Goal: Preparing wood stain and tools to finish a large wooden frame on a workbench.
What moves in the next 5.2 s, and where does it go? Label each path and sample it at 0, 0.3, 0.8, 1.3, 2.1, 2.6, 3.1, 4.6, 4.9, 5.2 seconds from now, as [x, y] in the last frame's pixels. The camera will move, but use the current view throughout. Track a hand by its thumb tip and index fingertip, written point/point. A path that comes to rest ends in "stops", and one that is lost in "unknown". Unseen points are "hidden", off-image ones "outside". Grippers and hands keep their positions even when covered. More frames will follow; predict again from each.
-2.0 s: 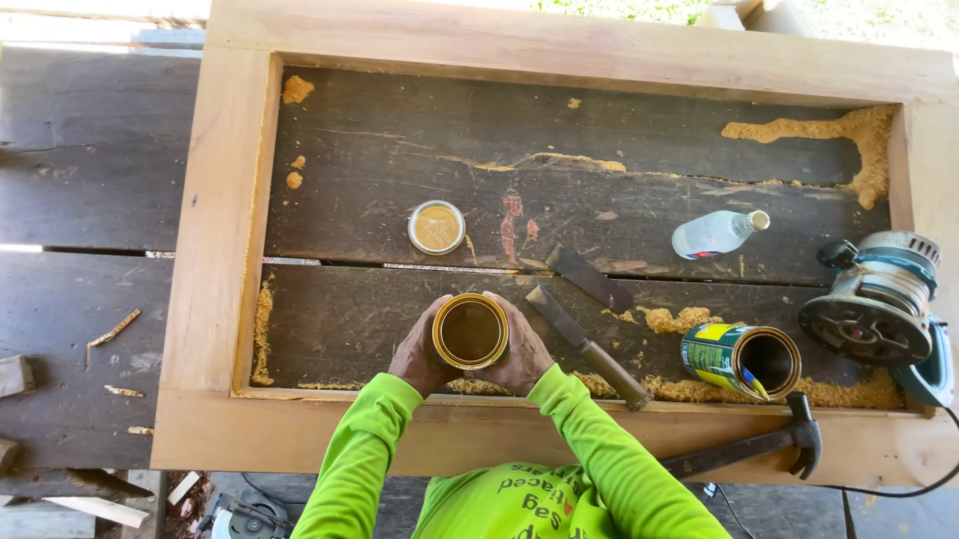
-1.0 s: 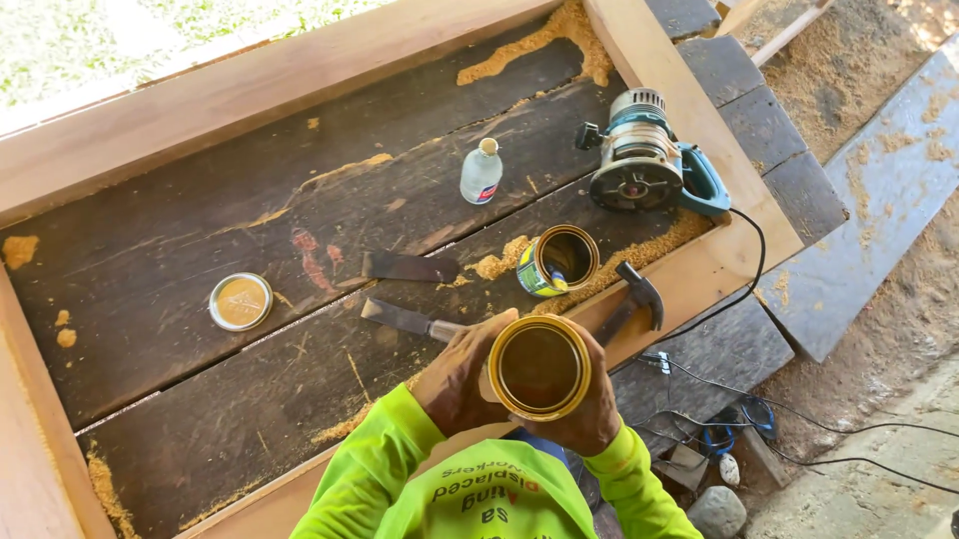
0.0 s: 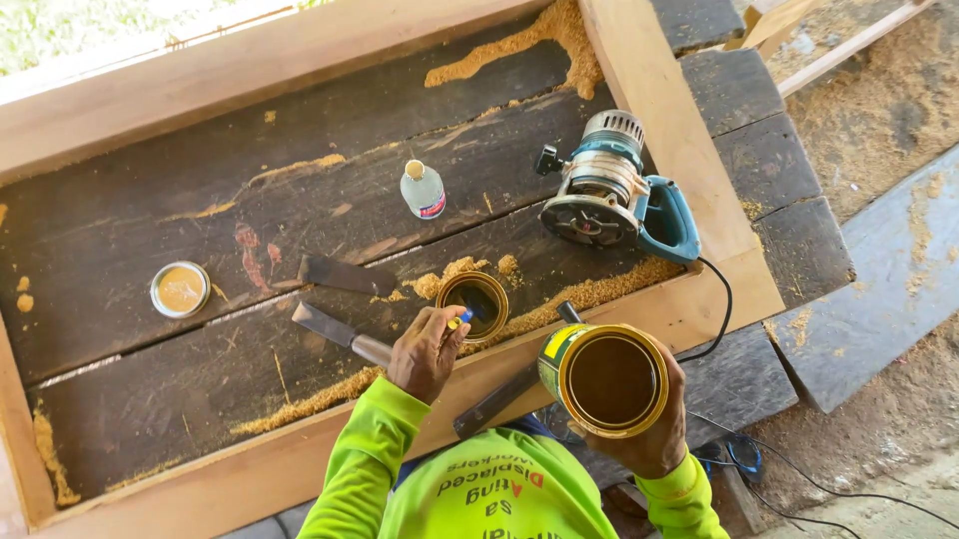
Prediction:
green and yellow wood stain can: [604, 379] [598, 360] [587, 339] [574, 335] [562, 335] [545, 335] [529, 333] [484, 330] stops
blue and yellow handled paintbrush: [463, 317] [454, 325] [450, 323] [455, 309] [439, 315] [419, 329] [335, 371] [355, 391] stops
left hand: [464, 328]/[461, 312] [464, 329]/[457, 323] [462, 326]/[458, 317] [469, 309]/[463, 303] [412, 305]/[423, 306] [419, 329]/[427, 325] [294, 361]/[305, 355] [449, 370]/[405, 306] stops
right hand: [571, 420]/[648, 341] [571, 406]/[636, 318] [565, 380]/[616, 292] [554, 381]/[599, 292] [549, 378]/[581, 290] [542, 379]/[558, 293] [528, 383]/[536, 289] [501, 370]/[476, 286] stops

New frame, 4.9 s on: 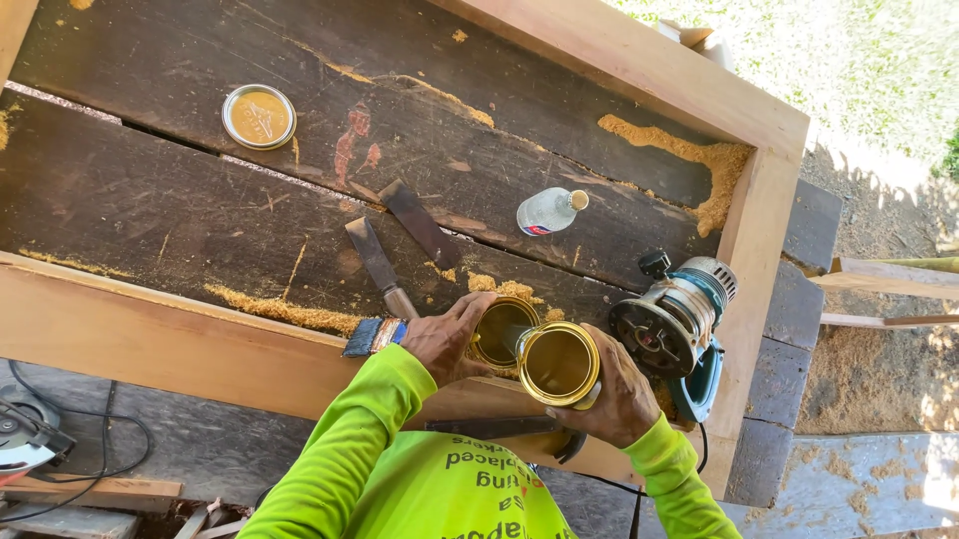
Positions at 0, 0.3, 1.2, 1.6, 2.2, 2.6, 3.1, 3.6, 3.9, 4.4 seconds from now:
green and yellow wood stain can: [560, 365] [559, 365] [559, 360] [558, 358] [561, 355] [565, 358] [569, 365] [575, 364] [587, 363] [583, 368]
blue and yellow handled paintbrush: [390, 335] [391, 335] [393, 335] [390, 336] [386, 336] [385, 335] [379, 334] [375, 332] [354, 334] [347, 313]
left hand: [490, 374]/[490, 295] [490, 375]/[492, 295] [495, 374]/[495, 295] [495, 372]/[495, 294] [494, 369]/[498, 288] [489, 371]/[498, 288] [482, 364]/[498, 286] [479, 360]/[495, 284] [468, 346]/[472, 276] [395, 310]/[389, 275]
right hand: [552, 409]/[586, 326] [552, 413]/[583, 326] [552, 409]/[579, 319] [550, 407]/[580, 317] [553, 404]/[583, 315] [555, 404]/[589, 321] [556, 408]/[596, 328] [553, 410]/[604, 327] [560, 401]/[620, 327] [549, 412]/[628, 333]

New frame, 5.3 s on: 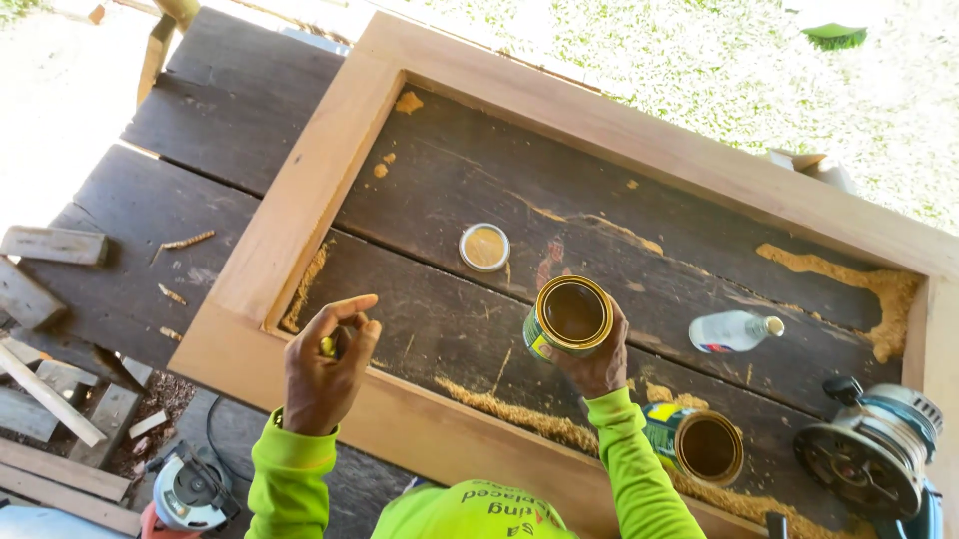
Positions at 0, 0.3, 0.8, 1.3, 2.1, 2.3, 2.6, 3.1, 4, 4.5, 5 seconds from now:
green and yellow wood stain can: [569, 317] [544, 283] [540, 275] stops
round metal can lid: [482, 247] [482, 247] [482, 247] [467, 240] [456, 274] [454, 275] [438, 274] [559, 242] [545, 264] [539, 259] [526, 261]
blue and yellow handled paintbrush: [334, 346] [343, 330] [365, 314] [359, 315] [354, 325] [354, 328] [359, 340] [378, 325] [392, 318] [396, 319] [401, 320]
left hand: [375, 327]/[372, 303] [355, 291]/[357, 275] [375, 284]/[377, 271] [368, 285]/[369, 271] [367, 297]/[371, 283] [368, 299]/[372, 285] [374, 303]/[379, 286] [399, 299]/[406, 279] [425, 302]/[431, 285] [431, 307]/[438, 292] [432, 302]/[441, 290]
right hand: [542, 346]/[599, 296] [518, 306]/[571, 264] [519, 306]/[580, 265] [446, 276]/[460, 215] [446, 296]/[460, 242] [442, 298]/[458, 242] [427, 282]/[447, 237] [546, 253]/[587, 216] [522, 293]/[560, 255] [508, 262]/[544, 224] [496, 252]/[529, 226]

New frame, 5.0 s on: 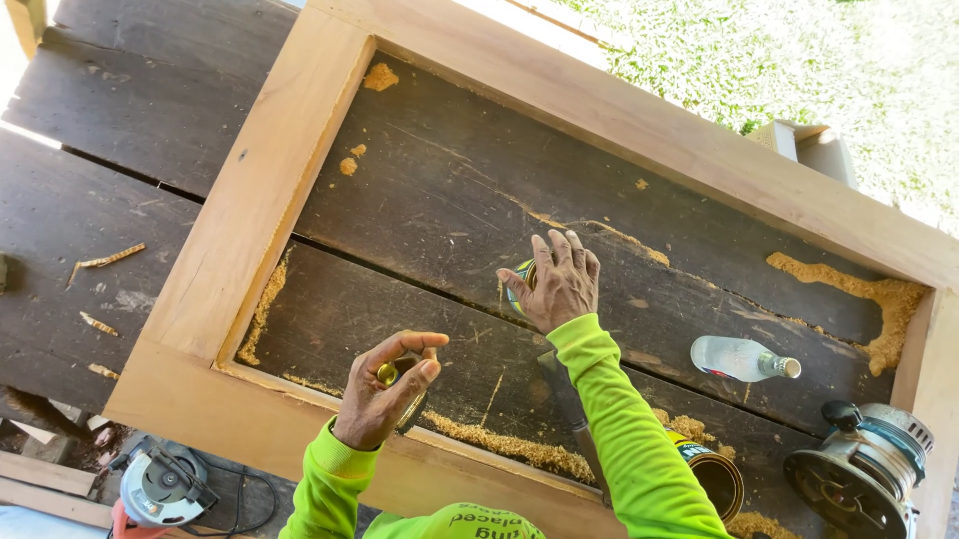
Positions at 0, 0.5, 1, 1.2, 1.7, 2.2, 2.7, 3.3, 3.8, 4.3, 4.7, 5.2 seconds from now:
round metal can lid: [535, 277] [562, 280] stops
blue and yellow handled paintbrush: [399, 388] [429, 387] [641, 538] [685, 516] [786, 527] [791, 453] [799, 416] [872, 362] [569, 261] [558, 263] [564, 272] [564, 272]
small clear glass bottle: [739, 358] [739, 358] [739, 358] [739, 358] [739, 358] [739, 358] [739, 358] [722, 366] [510, 390] [495, 372] [496, 376] [506, 377]
left hand: [434, 365]/[443, 344] [457, 371]/[469, 350] outside/[683, 530] outside outside [731, 445]/[728, 408] [744, 398]/[750, 328] [724, 393]/[721, 343] [522, 410]/[498, 367] [503, 395]/[485, 349] [502, 399]/[490, 346] [524, 401]/[509, 350]
right hand: [502, 275]/[538, 238] [527, 293]/[562, 246] [634, 501]/[588, 487] outside/[628, 517] outside/[748, 518] [783, 471]/[769, 459] [778, 436]/[780, 430] [844, 387]/[852, 377] [574, 283]/[587, 271] [562, 291]/[580, 276] [620, 354]/[626, 351] [595, 362]/[622, 335]

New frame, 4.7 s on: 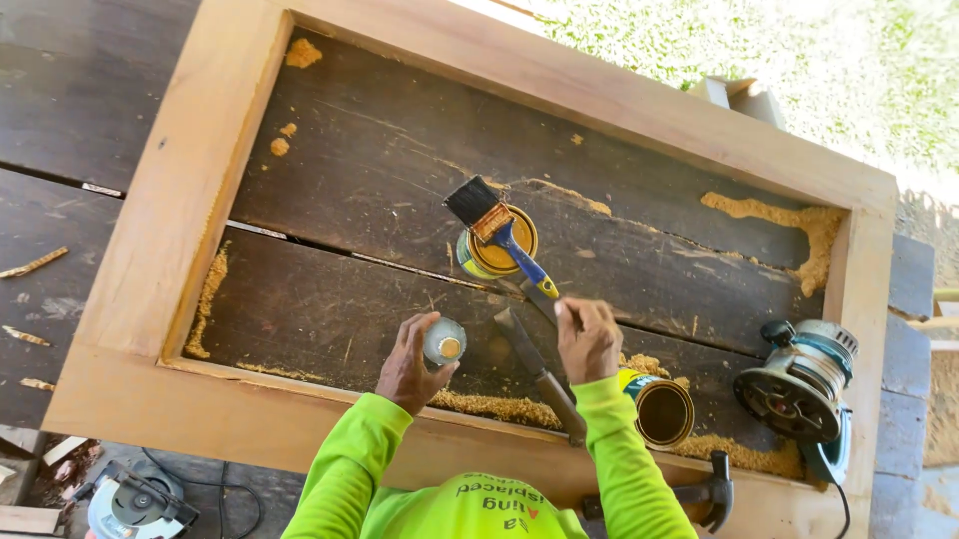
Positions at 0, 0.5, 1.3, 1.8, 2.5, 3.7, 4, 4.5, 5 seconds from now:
small clear glass bottle: [444, 343] [450, 343] [462, 363] stops
wide chisel with long handle: [541, 374] [541, 374] [534, 370] [490, 375] [486, 387] [503, 379] [500, 382] [496, 391] [501, 384]
left hand: [454, 366]/[435, 315] [470, 361]/[450, 315] [449, 324]/[466, 341] [439, 309]/[456, 311] [445, 317]/[456, 330] [447, 312]/[466, 323] [447, 310]/[462, 338] [454, 325]/[462, 322] [446, 330]/[456, 328]
right hand: [561, 306]/[567, 303] [544, 320]/[566, 290] [518, 373]/[538, 356] [471, 381]/[491, 361] [473, 378]/[482, 377] [491, 373]/[493, 363] [487, 377]/[494, 366] [481, 383]/[488, 385] [491, 379]/[497, 375]

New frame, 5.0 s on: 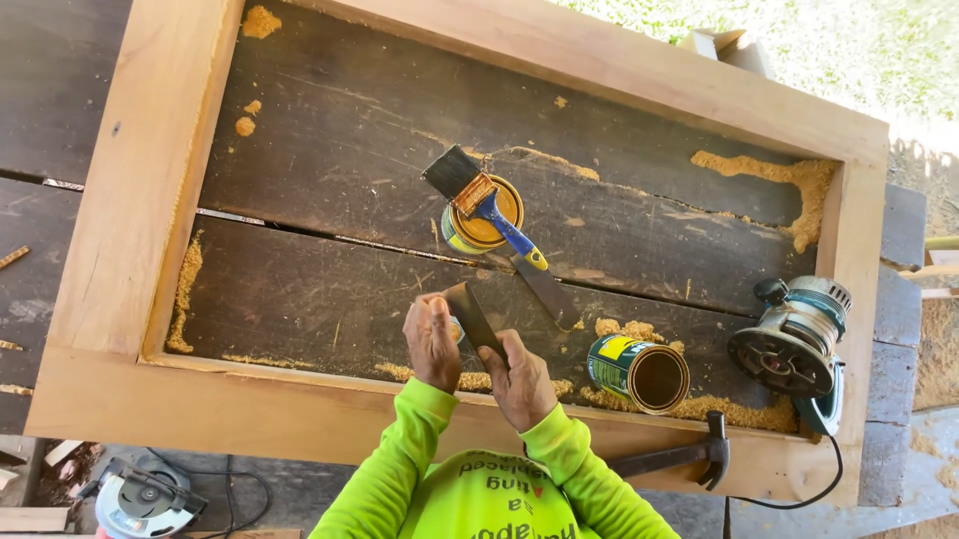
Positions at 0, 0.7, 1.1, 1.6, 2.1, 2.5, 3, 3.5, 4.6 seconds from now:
left hand: [436, 302]/[446, 300] [430, 290]/[451, 314] [443, 292]/[456, 307] [444, 298]/[459, 301] [442, 301]/[457, 306] [455, 305]/[459, 315] [449, 305]/[455, 319] [451, 304]/[463, 310] [430, 310]/[456, 306]

